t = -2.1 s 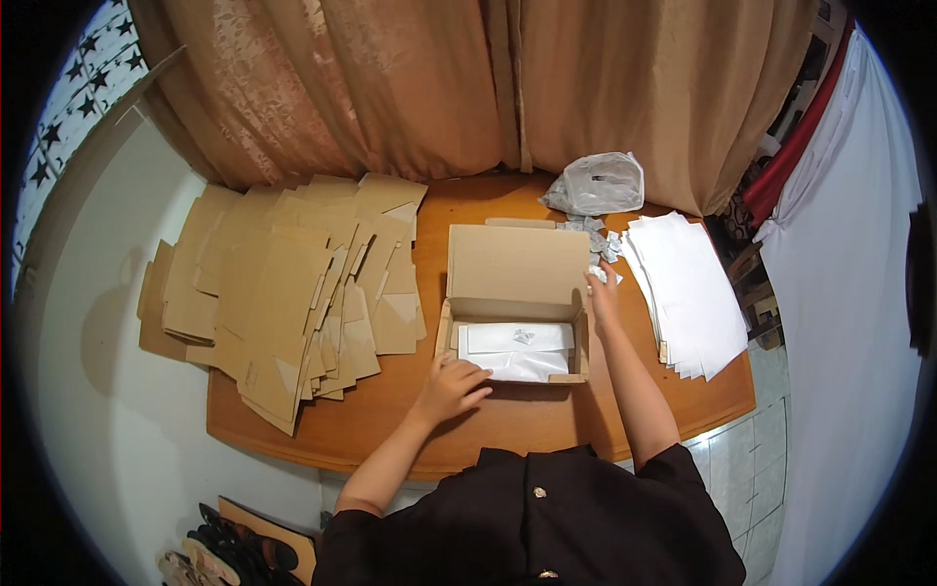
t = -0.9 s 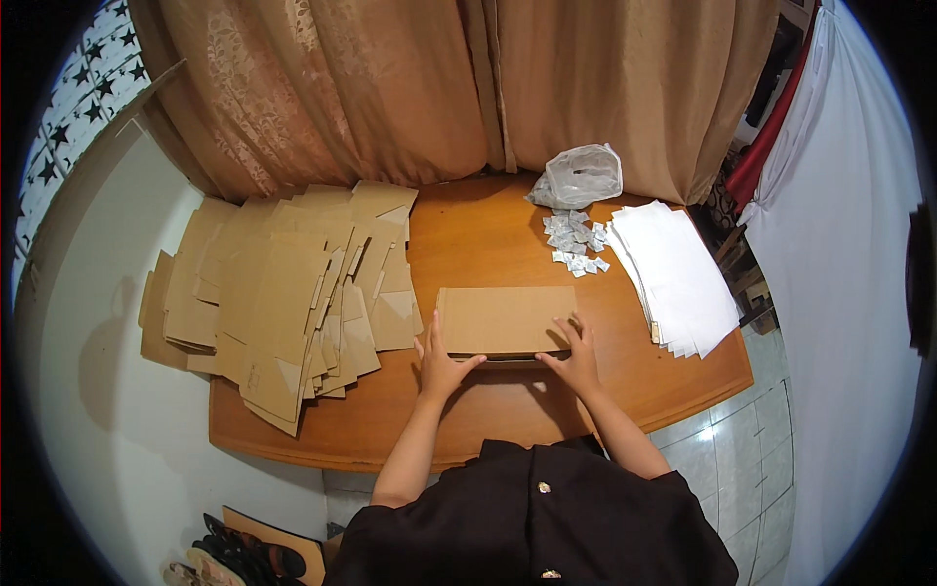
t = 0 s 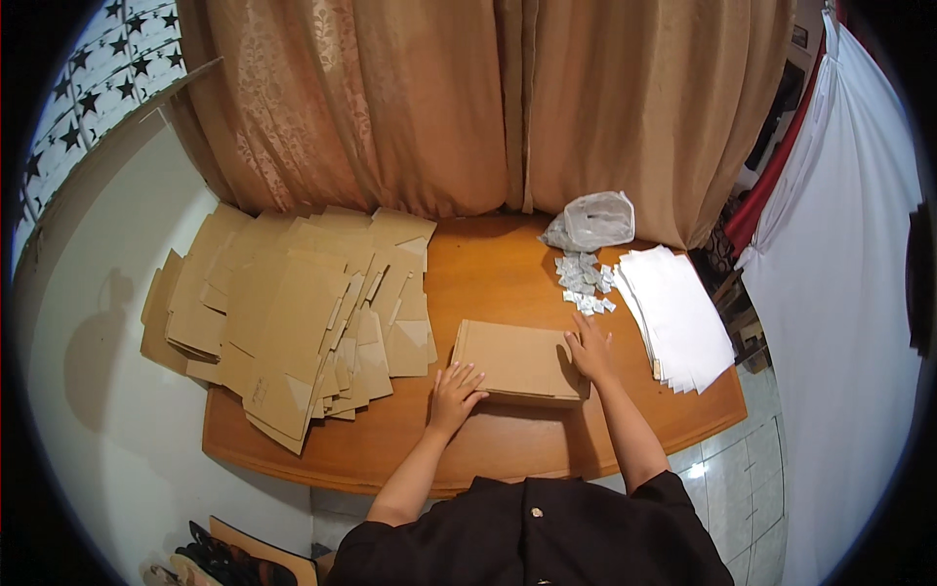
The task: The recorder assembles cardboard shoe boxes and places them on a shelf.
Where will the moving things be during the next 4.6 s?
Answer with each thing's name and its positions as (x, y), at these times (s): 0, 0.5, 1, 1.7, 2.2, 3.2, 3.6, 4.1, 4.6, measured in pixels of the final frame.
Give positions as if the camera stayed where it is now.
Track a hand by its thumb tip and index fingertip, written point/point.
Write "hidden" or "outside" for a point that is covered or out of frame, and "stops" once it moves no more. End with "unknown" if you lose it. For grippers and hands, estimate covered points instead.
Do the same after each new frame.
packed brown cardboard shoe box: (521, 362) (508, 397) (442, 425) hidden hidden hidden hidden hidden hidden
left hand: (485, 397)/(483, 377) (499, 432)/(478, 410) (432, 473)/(401, 440) unknown
right hand: (565, 335)/(576, 320) (546, 419)/(548, 403) (506, 504)/(509, 425) outside unknown

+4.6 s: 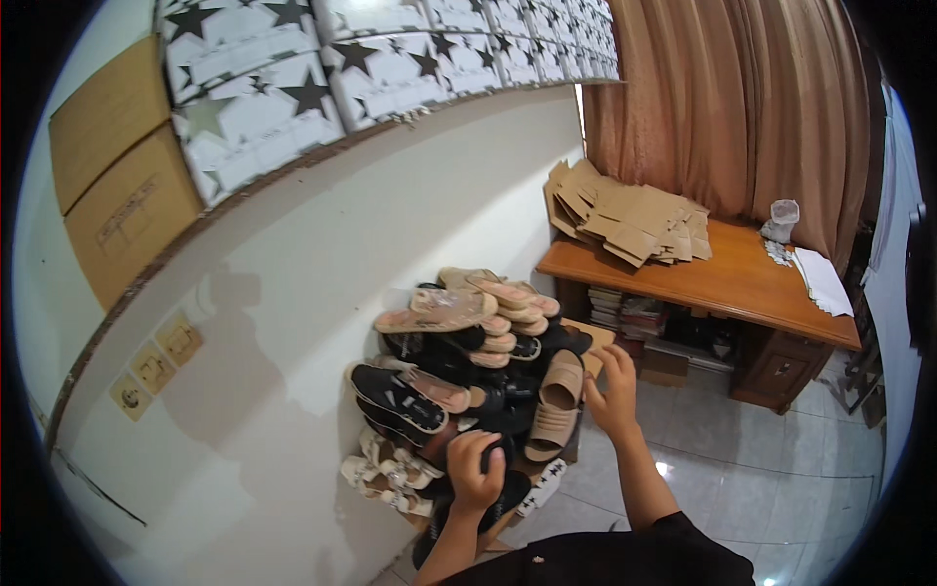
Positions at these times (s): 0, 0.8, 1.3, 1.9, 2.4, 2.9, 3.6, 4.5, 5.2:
foldable brown cardboard box blank: (640, 220) (640, 220) (640, 220) (638, 209) (650, 196) (674, 205) (728, 244) (741, 259) (729, 277)
left hand: (499, 452)/(496, 440) (671, 355)/(670, 341) (639, 285)/(634, 274) (627, 250)/(624, 249) (618, 196)/(617, 201) (650, 187)/(653, 193) (682, 235)/(690, 244) (697, 231)/(702, 239) (694, 257)/(698, 264)
right hand: (590, 378)/(595, 356) (699, 337)/(699, 326) (667, 282)/(666, 273) (659, 263)/(659, 246) (679, 231)/(685, 222) (712, 240)/(710, 233) (755, 235)/(757, 231) (771, 282)/(759, 284) (768, 283)/(759, 288)

